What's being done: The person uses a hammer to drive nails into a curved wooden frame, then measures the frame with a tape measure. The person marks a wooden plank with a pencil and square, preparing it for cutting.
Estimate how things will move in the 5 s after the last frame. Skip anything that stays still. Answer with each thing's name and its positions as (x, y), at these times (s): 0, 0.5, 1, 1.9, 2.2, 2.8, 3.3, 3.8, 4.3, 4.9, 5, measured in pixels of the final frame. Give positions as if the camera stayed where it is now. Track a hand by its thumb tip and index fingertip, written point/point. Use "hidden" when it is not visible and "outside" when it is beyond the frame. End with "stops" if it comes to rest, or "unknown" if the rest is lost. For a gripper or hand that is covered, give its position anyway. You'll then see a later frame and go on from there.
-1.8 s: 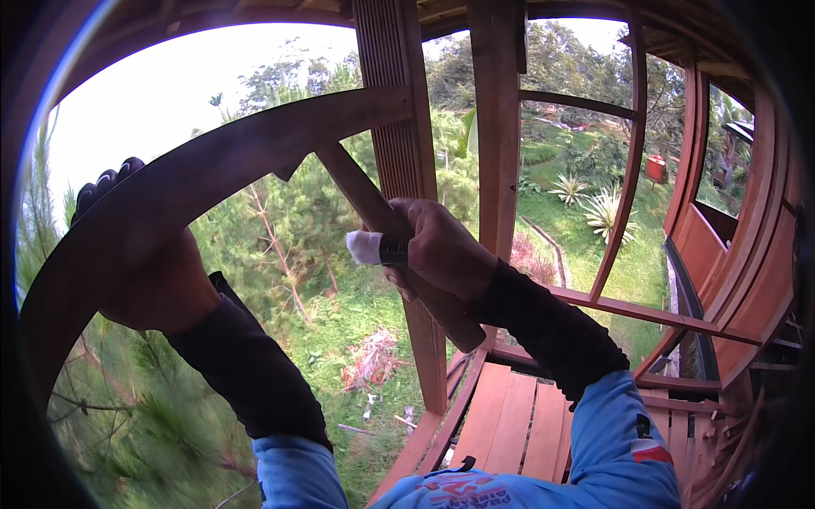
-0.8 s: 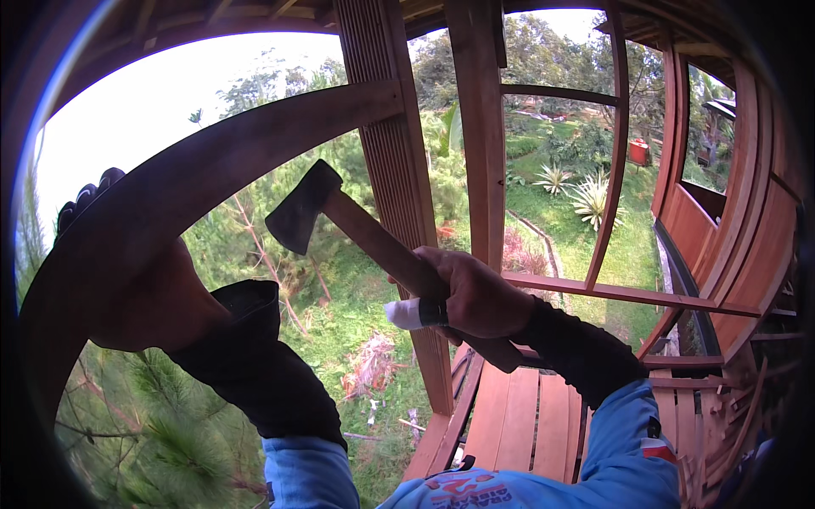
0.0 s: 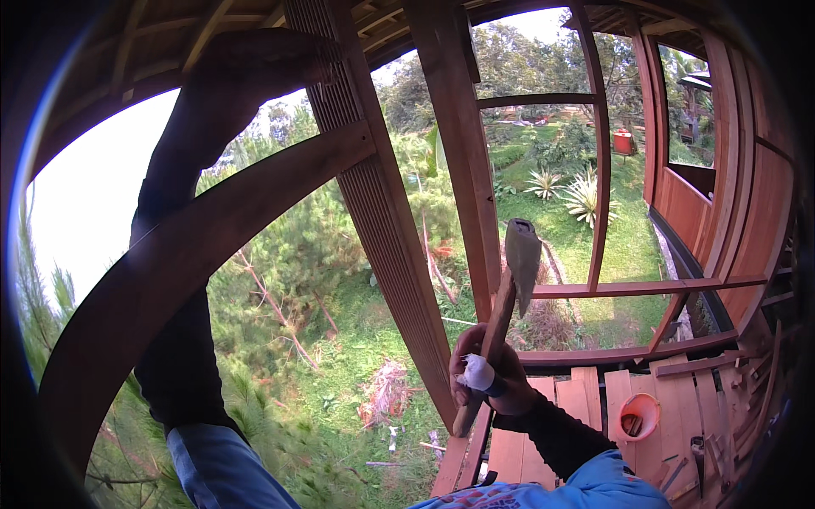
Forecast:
wooden-handled hatchet: (502, 312) (531, 286) (439, 214) (335, 321) (328, 267) (323, 251) (349, 292) (414, 395) (426, 415) (482, 338) (483, 320)
left hand: (281, 82)/(300, 68) (398, 123)/(408, 119) (391, 142)/(399, 132) (381, 131)/(387, 123) (388, 132)/(397, 123) (390, 129)/(396, 119) (383, 132)/(394, 123) (383, 132)/(392, 123) (401, 136)/(397, 127) (404, 126)/(402, 124) (405, 132)/(409, 126)
right hand: (472, 376)/(460, 350) (486, 320)/(486, 284) (434, 273)/(451, 214) (339, 353)/(348, 336) (308, 308)/(323, 292) (309, 273)/(322, 261) (338, 334)/(343, 322) (407, 421)/(397, 408) (415, 432)/(413, 415) (448, 356)/(453, 320) (441, 334)/(453, 292)

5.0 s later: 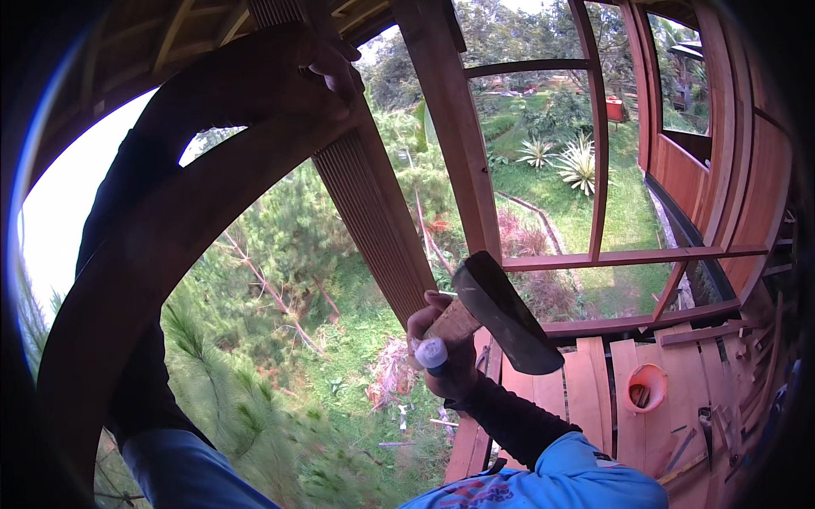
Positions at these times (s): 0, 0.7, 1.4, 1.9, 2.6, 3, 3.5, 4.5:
wooden-handled hatchet: (458, 321) (387, 200) (468, 208) (482, 238) (414, 221) (429, 275) (403, 232) (407, 218)
left hand: (344, 105)/(349, 99) (343, 102)/(351, 88) (344, 103)/(351, 90) (328, 113)/(336, 99) (321, 107)/(316, 100) (98, 239)/(138, 152) (166, 229)/(205, 145) (149, 226)/(198, 159)
right hand: (412, 343)/(419, 292) (369, 248)/(389, 212) (419, 254)/(415, 231) (413, 263)/(395, 233) (367, 283)/(378, 256) (402, 322)/(398, 304) (376, 303)/(396, 247) (369, 271)/(376, 262)

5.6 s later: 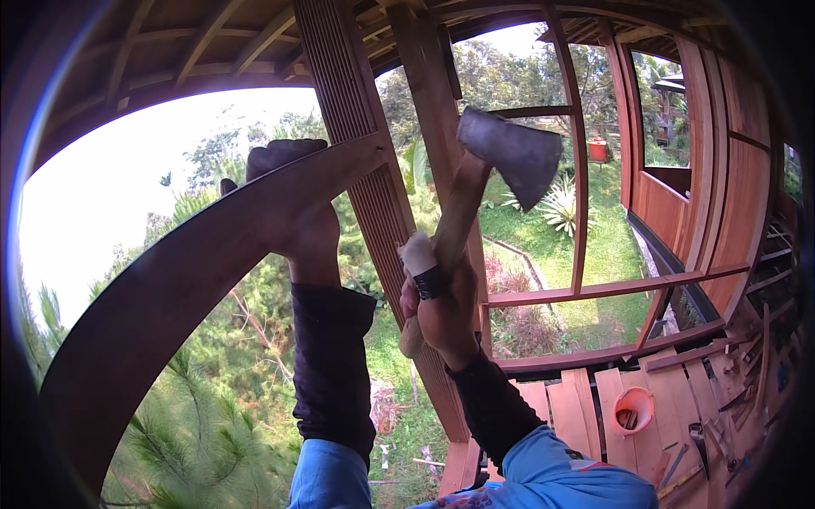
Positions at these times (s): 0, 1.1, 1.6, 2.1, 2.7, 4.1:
wooden-handled hatchet: (458, 214) (667, 273) (682, 277) (684, 267) (660, 340) (492, 228)
left hand: (228, 200)/(281, 150) (223, 193)/(265, 157) (234, 186)/(275, 152) (226, 197)/(274, 159) (254, 190)/(296, 144) (175, 180)/(250, 176)
right hand: (414, 244)/(415, 253) (619, 273)/(585, 232) (652, 270)/(588, 238) (638, 262)/(600, 234) (669, 291)/(624, 263) (430, 263)/(439, 247)

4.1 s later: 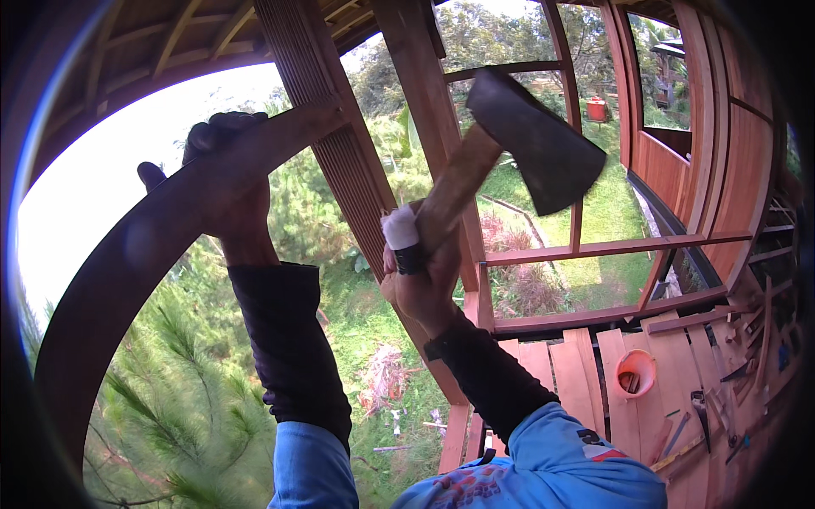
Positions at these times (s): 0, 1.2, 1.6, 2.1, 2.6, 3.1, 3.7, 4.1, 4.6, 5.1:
wooden-handled hatchet: (458, 185) (559, 139) (478, 127) (569, 144) (617, 147) (636, 155) (637, 237) (666, 195) (668, 217) (661, 223)
left hand: (145, 174)/(208, 158) (136, 198)/(204, 174) (141, 185)/(208, 158) (140, 188)/(205, 160) (138, 185)/(202, 158) (136, 186)/(205, 156) (143, 187)/(211, 164) (136, 189)/(207, 149) (141, 186)/(201, 159) (134, 194)/(207, 154)
right hand: (395, 224)/(405, 207) (458, 195)/(441, 194) (449, 182)/(440, 185) (527, 182)/(498, 170) (556, 167)/(522, 168) (569, 155)/(544, 157) (567, 199)/(532, 191) (609, 156)/(579, 155) (626, 177)/(590, 161) (593, 174)/(563, 164)

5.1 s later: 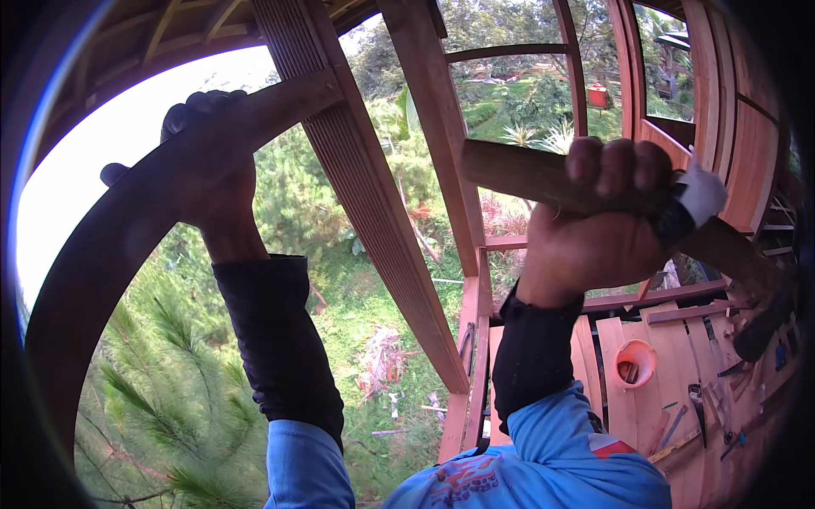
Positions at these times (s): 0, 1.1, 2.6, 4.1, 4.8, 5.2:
wooden-handled hatchet: (675, 219) (397, 306) (278, 312) (454, 408) (483, 448) (471, 472)
left hand: (106, 197)/(179, 147) (104, 241)/(148, 195) (46, 367)/(43, 308) (309, 136)/(304, 134) (151, 313)/(68, 227) (117, 316)/(76, 336)
right hand: (604, 163)/(571, 151) (385, 338)/(392, 337) (285, 352)/(298, 316) (476, 409)/(479, 408) (506, 439)/(506, 440) (494, 465)/(494, 467)

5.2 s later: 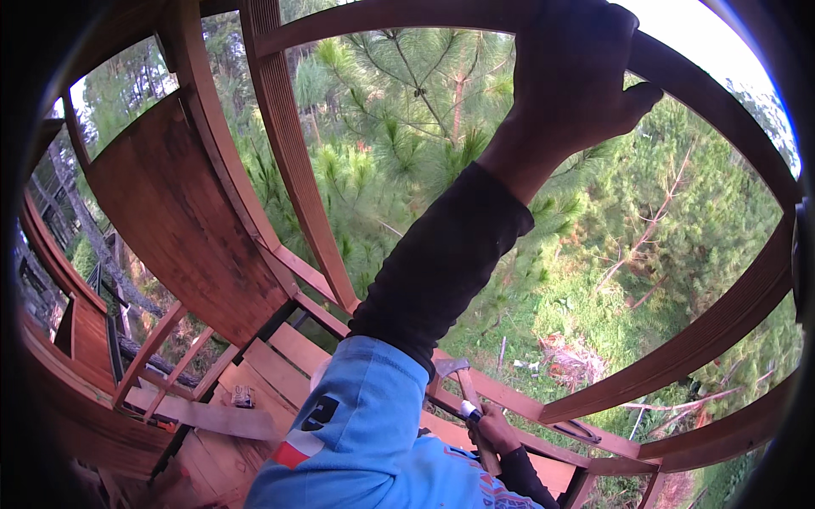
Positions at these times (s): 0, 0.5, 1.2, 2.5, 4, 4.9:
wooden-handled hatchet: (470, 397) (448, 402) (375, 397) (402, 372) hidden hidden
dark metal pincers: (576, 430) hidden hidden hidden (584, 435) (614, 453)
white tool bucket: (321, 377) (321, 377) (347, 391) (367, 379) hidden hidden
left hand: (656, 72)/(632, 41) (348, 267)/(348, 268) (356, 414)/(354, 419) (349, 365)/(349, 368) (568, 436)/(582, 423) (593, 454)/(601, 446)
right hand: (471, 417)/(468, 416) (445, 409)/(442, 411) (368, 394)/(375, 401) (441, 463)/(441, 461) outside outside

